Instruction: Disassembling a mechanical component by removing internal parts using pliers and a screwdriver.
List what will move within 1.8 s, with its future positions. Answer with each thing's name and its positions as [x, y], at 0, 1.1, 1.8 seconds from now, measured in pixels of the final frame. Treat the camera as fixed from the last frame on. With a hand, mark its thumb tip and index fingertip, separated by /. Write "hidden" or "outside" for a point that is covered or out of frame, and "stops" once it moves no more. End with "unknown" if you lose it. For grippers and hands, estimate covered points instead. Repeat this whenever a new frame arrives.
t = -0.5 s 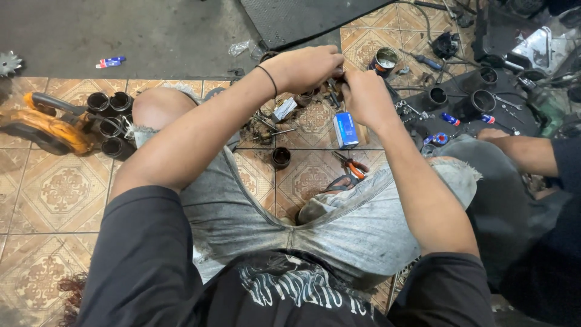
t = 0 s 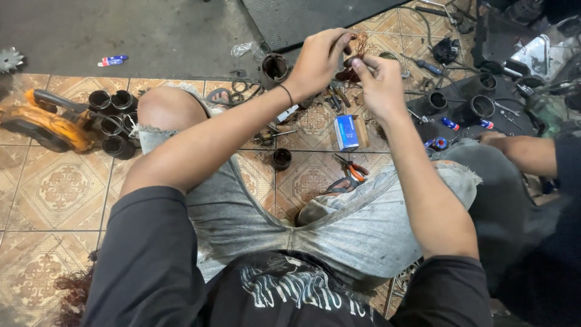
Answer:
copper wire bundle: [358, 47] hidden [457, 15]
left hand: [348, 37]/[350, 45] [364, 46]/[369, 16] [363, 45]/[369, 70]
right hand: [356, 65]/[349, 63] [352, 60]/[347, 64] [455, 17]/[442, 17]

